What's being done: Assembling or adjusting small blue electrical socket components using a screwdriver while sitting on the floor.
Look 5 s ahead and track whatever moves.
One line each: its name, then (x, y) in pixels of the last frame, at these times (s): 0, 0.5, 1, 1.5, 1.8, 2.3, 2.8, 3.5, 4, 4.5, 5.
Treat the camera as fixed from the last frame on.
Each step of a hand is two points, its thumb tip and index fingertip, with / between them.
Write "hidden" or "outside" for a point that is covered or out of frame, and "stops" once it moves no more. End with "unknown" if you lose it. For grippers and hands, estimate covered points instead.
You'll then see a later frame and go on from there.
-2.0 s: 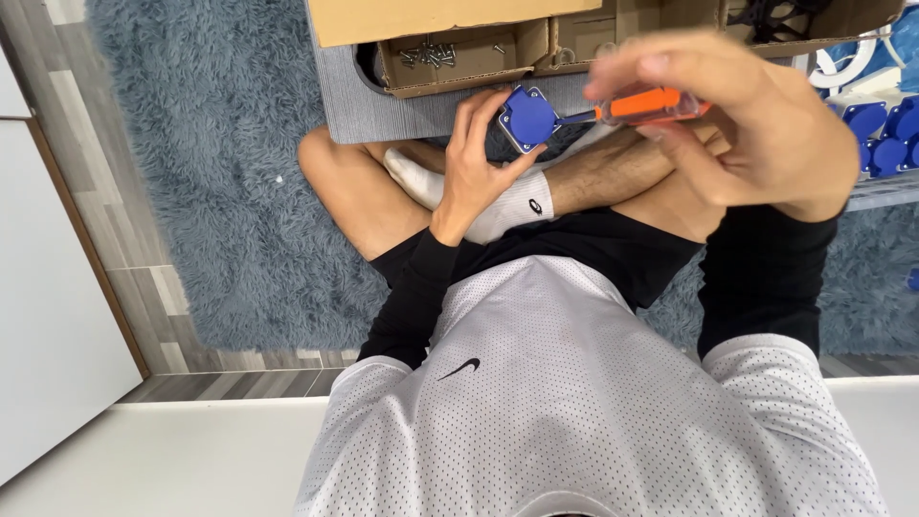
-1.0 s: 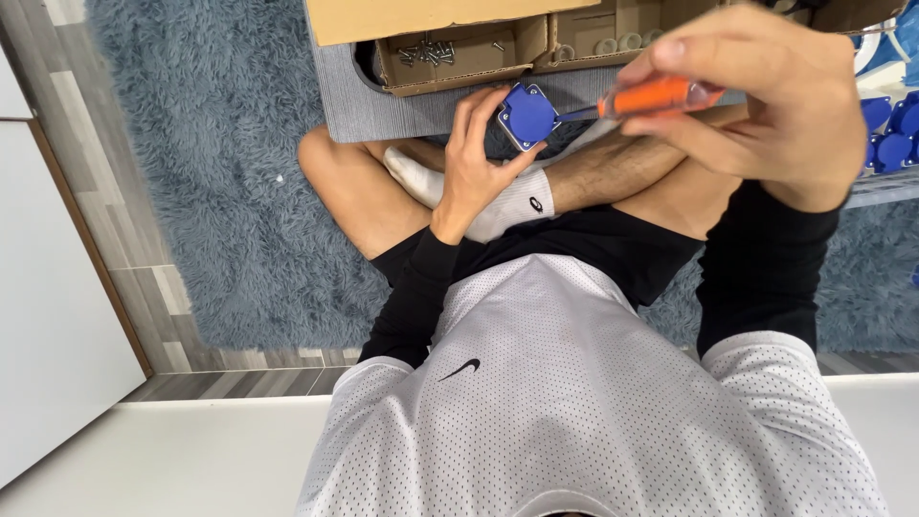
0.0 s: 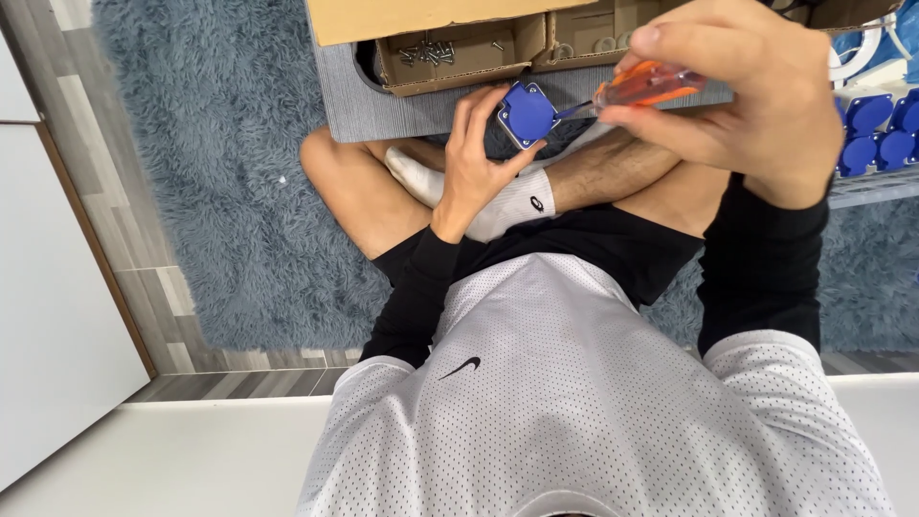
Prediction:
orange-handled screwdriver: (632, 90) (736, 95) (726, 91) (648, 92) (640, 81) stops
assembled blue and white socket box: (527, 113) (525, 112) (524, 112) (544, 142) (560, 153) (580, 164) (563, 164) (564, 172) (553, 181) (562, 173) (562, 175)
left hand: (540, 143)/(505, 89) (537, 142)/(503, 85) (536, 141)/(504, 84) (546, 180)/(530, 111) (558, 191)/(547, 122) (557, 199)/(566, 139) (536, 207)/(535, 125) (566, 206)/(559, 140) (550, 195)/(548, 140) (570, 212)/(555, 136) (561, 201)/(552, 139)
right hand: (606, 108)/(643, 35) (711, 44)/(818, 29) (788, 70)/(830, 62) (674, 111)/(716, 81) (668, 96)/(700, 77) (639, 165)/(625, 106) (560, 191)/(589, 136) (583, 189)/(587, 120) (567, 208)/(580, 148) (564, 210)/(585, 122) (563, 203)/(584, 135)

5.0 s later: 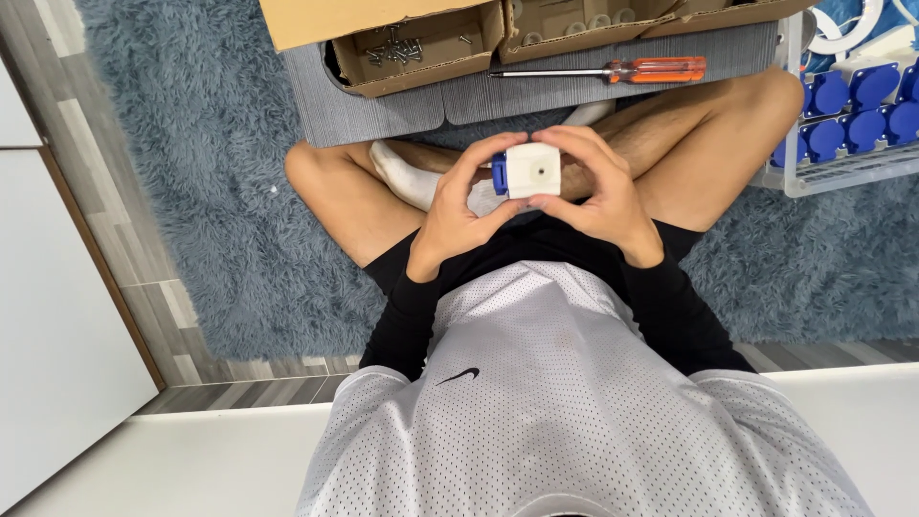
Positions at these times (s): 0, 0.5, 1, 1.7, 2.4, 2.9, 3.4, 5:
assembled blue and white socket box: (527, 171) (526, 170) (527, 176) (529, 185) (517, 183) (515, 183) (592, 180) hidden
left hand: (529, 198)/(514, 136) (525, 207)/(507, 130) (511, 192)/(509, 125) (522, 209)/(509, 135) (523, 211)/(508, 143) (506, 190)/(502, 136) (537, 221)/(522, 150) (522, 213)/(514, 187)
right hand: (532, 199)/(546, 130) (525, 225)/(544, 123) (536, 203)/(543, 143) (532, 209)/(535, 143) (533, 220)/(533, 121) (531, 208)/(533, 146) (553, 202)/(556, 149) unknown

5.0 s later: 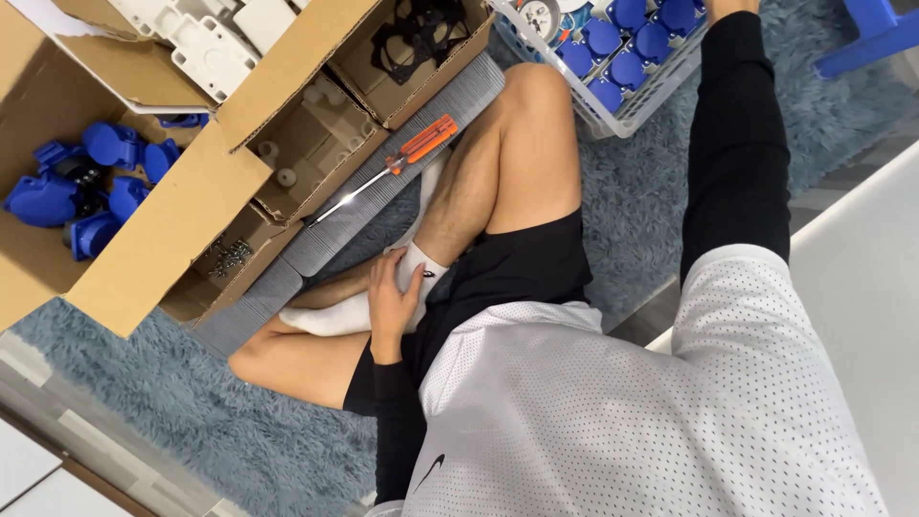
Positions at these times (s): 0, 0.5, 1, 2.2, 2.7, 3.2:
left hand: (424, 264)/(406, 247) (425, 264)/(411, 250) (424, 263)/(409, 247) (85, 170)/(41, 163) unknown

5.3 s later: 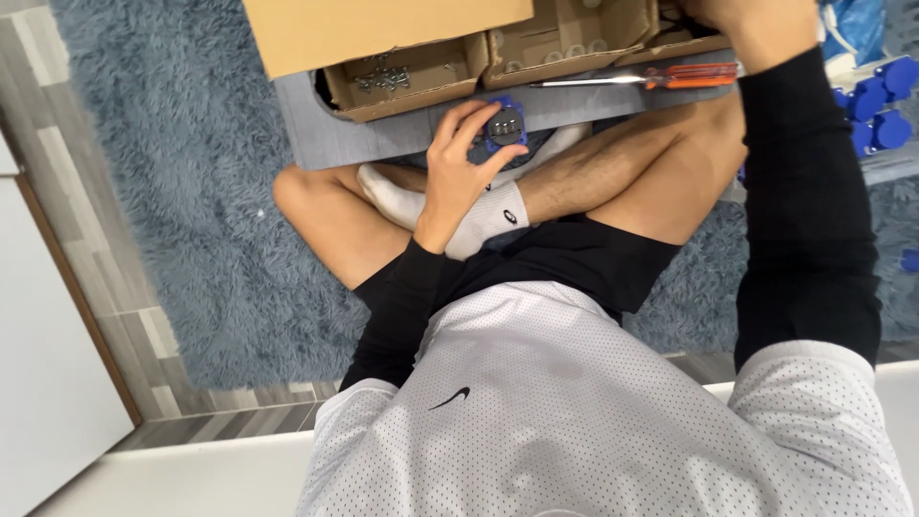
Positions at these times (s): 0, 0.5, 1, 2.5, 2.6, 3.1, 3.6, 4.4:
black rubber gasket: hidden hidden (569, 137) (511, 112) stops
left hand: (525, 144)/(498, 106) (524, 150)/(496, 104) (505, 174)/(492, 138) (496, 140)/(503, 129) (495, 140)/(502, 129) (494, 141)/(503, 129) (495, 140)/(501, 129) (493, 150)/(498, 146)

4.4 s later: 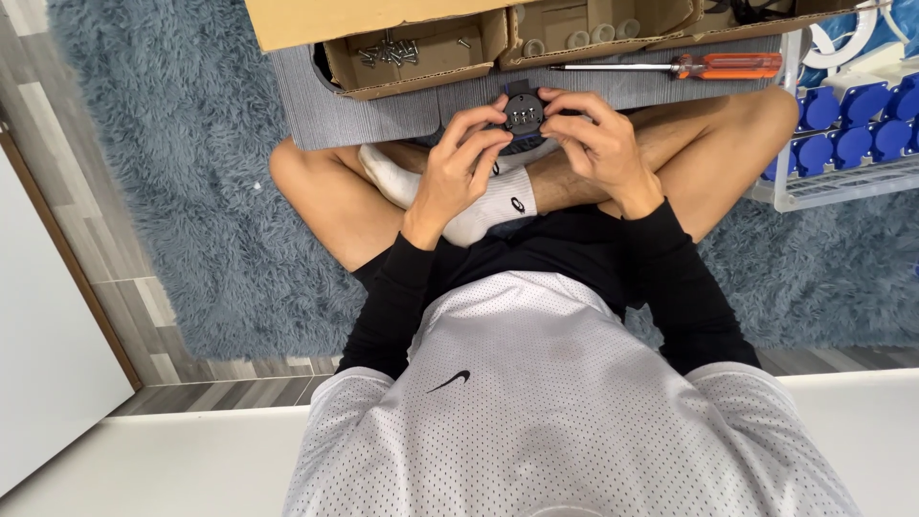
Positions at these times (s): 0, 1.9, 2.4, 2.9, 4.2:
blue lidded socket insert: (524, 113) (500, 155) (491, 173) (464, 170) (520, 132)
black rubber gasket: (524, 112) (501, 156) (493, 174) (465, 170) hidden
left hand: (503, 145)/(509, 142) (518, 166)/(498, 120) (511, 190)/(493, 133) (478, 180)/(451, 122) (528, 168)/(527, 111)

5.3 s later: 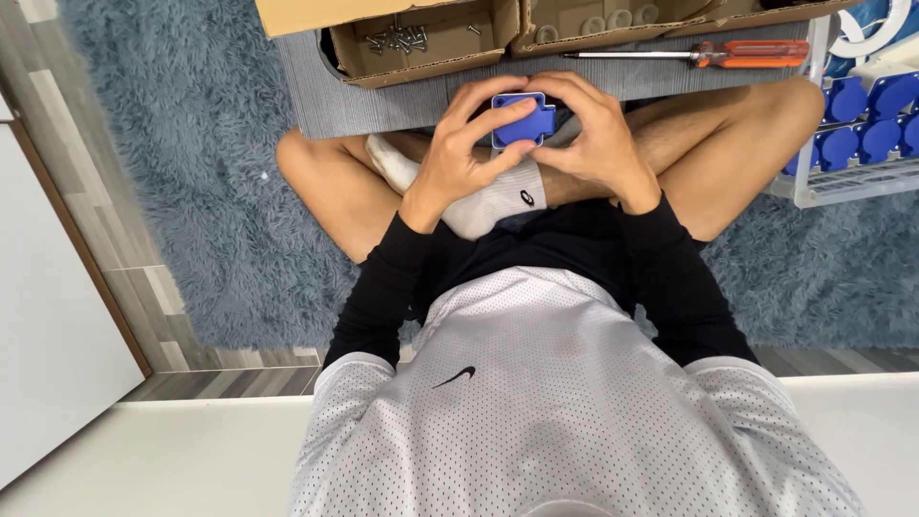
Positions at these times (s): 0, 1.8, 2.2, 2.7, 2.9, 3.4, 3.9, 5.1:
orange-handled screwdriver: (691, 55) (691, 55) (691, 55) (691, 55) (691, 55) (691, 55) (691, 55) (702, 87)
blue lidded socket insert: (523, 122) (516, 118) (508, 124) (512, 141) (516, 145) (526, 159) (543, 166) (514, 99)
white socket housing: (523, 122) (516, 120) (511, 124) (516, 137) (519, 139) (530, 134) (536, 134) (516, 102)
small white cable gland: hidden outside (598, 117) (559, 136) (559, 140) (557, 133) hidden hidden
left hand: (532, 148)/(536, 106) (536, 146)/(531, 99) (533, 157)/(516, 105) (534, 172)/(523, 126) (539, 171)/(529, 127) (542, 167)/(548, 150) (551, 166)/(571, 169) (529, 133)/(519, 92)
right hand: (530, 150)/(526, 86) (609, 2)/(643, 1) (600, 135)/(608, 106) (561, 152)/(564, 127) (557, 145)/(556, 129) (556, 142)/(557, 127) (568, 119)/(550, 129) (726, 108)/(763, 86)

